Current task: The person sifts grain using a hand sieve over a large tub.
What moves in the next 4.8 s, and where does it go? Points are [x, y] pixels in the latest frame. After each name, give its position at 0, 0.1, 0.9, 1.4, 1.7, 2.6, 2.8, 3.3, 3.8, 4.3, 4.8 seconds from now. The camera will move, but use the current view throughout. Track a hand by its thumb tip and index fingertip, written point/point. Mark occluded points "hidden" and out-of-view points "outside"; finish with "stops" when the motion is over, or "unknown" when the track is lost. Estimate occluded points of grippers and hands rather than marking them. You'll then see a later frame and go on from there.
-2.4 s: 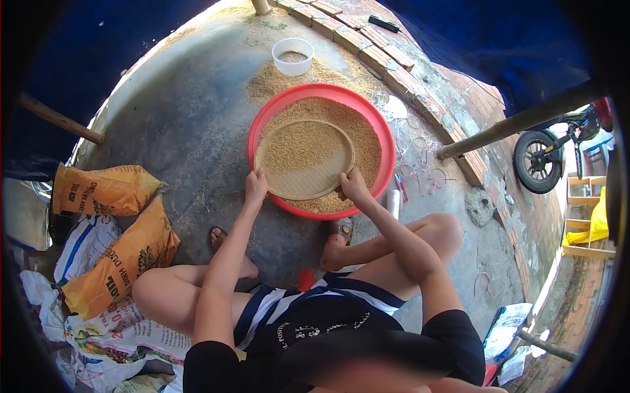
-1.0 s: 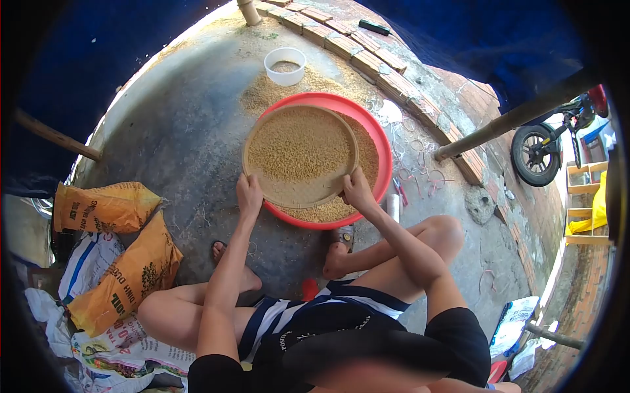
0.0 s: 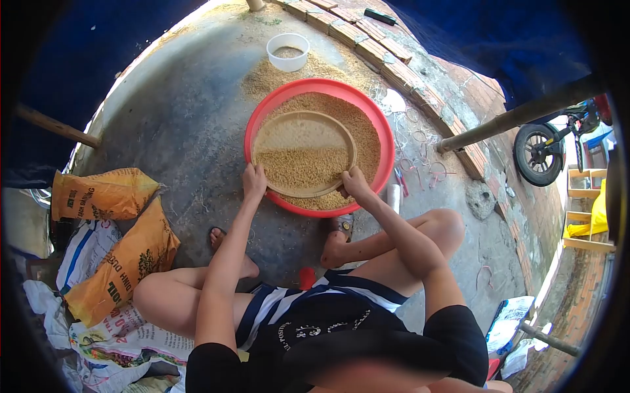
round woven bamboo sieve: [303, 154] [303, 160] [289, 148] [298, 143] [301, 142] [299, 136] [298, 128] [298, 122] [297, 139] [301, 160] [306, 159]
left hand: [256, 163]/[257, 164] [258, 169]/[261, 176] [242, 156]/[249, 160] [247, 152]/[250, 158] [254, 155]/[255, 157] [249, 151]/[250, 154] [243, 148]/[247, 149] [241, 142]/[244, 141] [246, 154]/[249, 157] [252, 163]/[255, 169] [256, 161]/[257, 164]
right hand: [345, 169]/[340, 177] [343, 176]/[341, 188] [328, 167]/[325, 172] [341, 166]/[338, 168] [345, 163]/[345, 162] [346, 160]/[341, 158] [343, 158]/[343, 154] [348, 154]/[348, 146] [343, 161]/[340, 158] [340, 180]/[334, 188] [340, 184]/[340, 182]

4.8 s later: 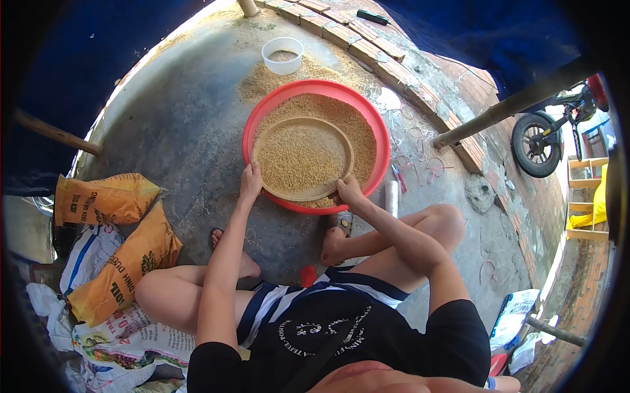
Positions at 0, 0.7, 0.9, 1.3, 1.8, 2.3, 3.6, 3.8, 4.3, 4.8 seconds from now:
round woven bamboo sieve: [302, 158] [279, 145] [261, 155] [235, 154] [162, 168] [99, 199] [55, 284] [56, 289] [55, 296] [52, 270]
left hand: [254, 161]/[255, 164] [223, 162]/[226, 158] [214, 172]/[222, 172] [187, 175]/[201, 177] [109, 197]/[120, 199] [59, 295]/[74, 296] [109, 323]/[102, 313] [108, 312]/[95, 298] [93, 296]/[82, 283] [113, 289]/[88, 266]
right hand: [336, 181]/[337, 179] [326, 170]/[324, 170] [303, 172]/[304, 173] [284, 159]/[283, 164] [201, 157]/[203, 160] [124, 182]/[128, 183] [60, 266]/[64, 266] [60, 269]/[64, 268] [57, 277]/[61, 275] [62, 263]/[62, 253]

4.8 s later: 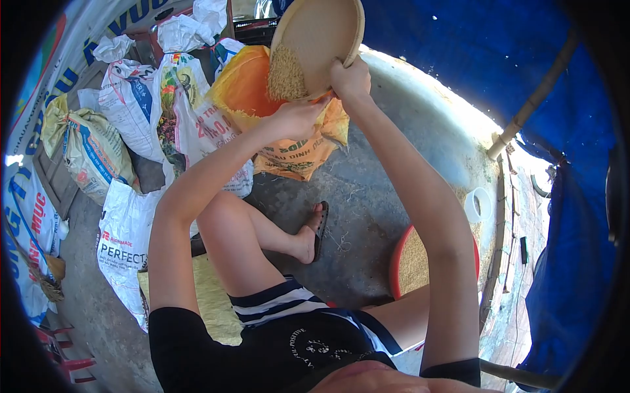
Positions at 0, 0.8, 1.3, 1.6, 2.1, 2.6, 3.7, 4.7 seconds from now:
round woven bamboo sieve: [317, 44] [259, 48] [442, 117] [466, 219] [485, 285] [468, 288] [455, 287] [441, 267]
orange soil sack: [278, 123] [276, 120] [260, 132] [263, 123] stops
left hand: [310, 131]/[325, 97] [300, 126]/[307, 113] [231, 93]/[233, 57] [365, 98]/[393, 73] [437, 201]/[445, 191] [412, 230]/[416, 210] [424, 232]/[427, 213] [426, 236]/[421, 238]
right hand: [335, 66]/[338, 64] [305, 81]/[308, 60] [451, 143]/[444, 142] [462, 228]/[460, 226] [469, 300]/[474, 304] [460, 309]/[462, 311] [451, 308]/[450, 311] [444, 299]/[440, 299]

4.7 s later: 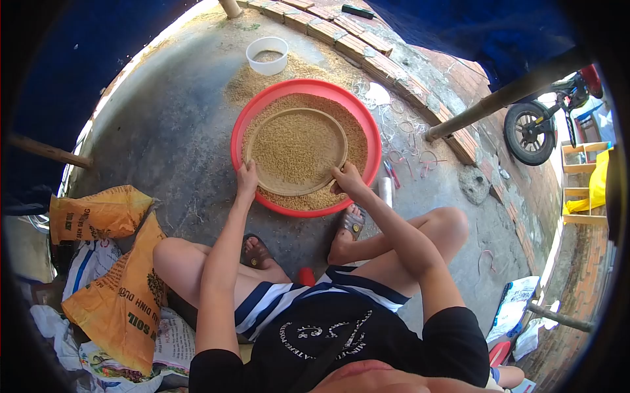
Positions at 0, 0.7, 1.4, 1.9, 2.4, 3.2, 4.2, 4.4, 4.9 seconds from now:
round woven bamboo sieve: [296, 152] [292, 152] [290, 124] [290, 138] [291, 153] [289, 114] [289, 132] [289, 130] [290, 121]
left hand: [253, 159]/[256, 161] [247, 164]/[247, 164] [239, 147]/[240, 142] [243, 154]/[241, 154] [246, 165]/[245, 168] [239, 141]/[238, 139] [239, 150]/[240, 148] [241, 151]/[240, 145] [236, 148]/[238, 144]
right hand: [335, 168]/[333, 173] [334, 170]/[330, 176] [342, 152]/[337, 152] [335, 158]/[331, 162] [331, 168]/[327, 170] [338, 146]/[336, 143] [336, 155]/[333, 155] [337, 152]/[333, 153] [341, 150]/[337, 150]

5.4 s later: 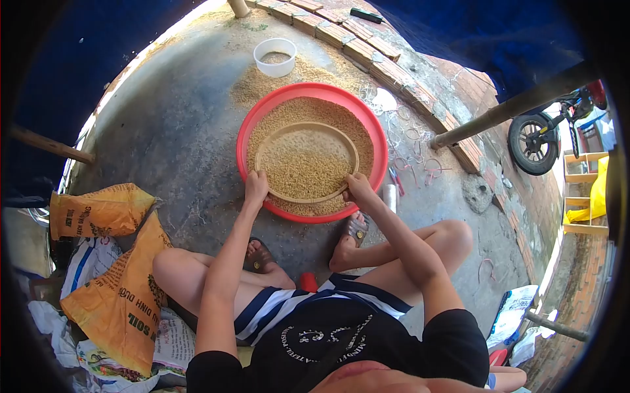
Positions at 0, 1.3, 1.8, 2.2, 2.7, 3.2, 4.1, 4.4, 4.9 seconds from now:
round woven bamboo sieve: [306, 162] [301, 128] [299, 127] [302, 157] [303, 162] [301, 150] [304, 140] [306, 154] [308, 162]
left hand: [263, 169]/[263, 178] [249, 150]/[249, 146] [247, 147]/[248, 144] [258, 168]/[261, 171] [258, 170]/[260, 172] [256, 167]/[256, 167] [257, 161]/[258, 162] [257, 164]/[259, 165] [260, 165]/[263, 173]
right hand: [345, 179]/[343, 184] [349, 158]/[347, 156] [352, 157]/[345, 157] [344, 172]/[340, 176] [344, 173]/[339, 179] [344, 165]/[341, 172] [348, 166]/[346, 169] [348, 172]/[345, 174] [344, 183]/[340, 184]

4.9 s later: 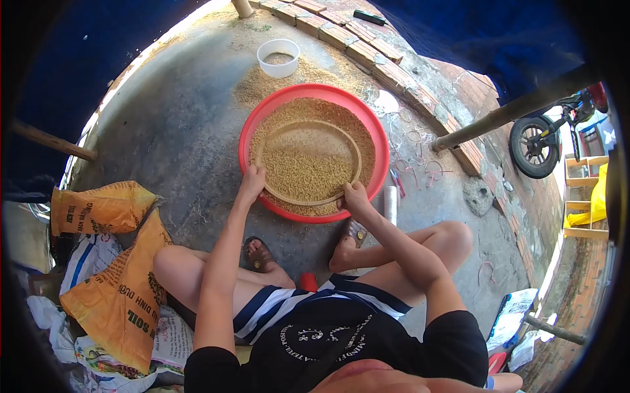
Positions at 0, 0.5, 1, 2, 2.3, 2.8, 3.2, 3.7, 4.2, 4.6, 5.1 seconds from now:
round woven bamboo sieve: [310, 162] [309, 161] [305, 127] [307, 148] [306, 156] [305, 132] [305, 141] [306, 154] [305, 164] [303, 145] [311, 162]
left hand: [262, 164]/[265, 173] [264, 165]/[268, 173] [251, 149]/[249, 142] [258, 160]/[257, 160] [263, 166]/[263, 171] [254, 153]/[254, 151] [256, 159]/[257, 162] [260, 166]/[260, 172] [261, 175]/[263, 178] [255, 159]/[255, 155] [263, 164]/[267, 171]
right hand: [345, 183]/[342, 185] [346, 175]/[343, 181] [352, 163]/[350, 157] [350, 169]/[347, 168] [346, 170]/[344, 171] [352, 164]/[351, 156] [352, 168]/[350, 162] [347, 176]/[343, 178] [343, 181]/[340, 187] [345, 169]/[343, 168] [347, 183]/[343, 185]

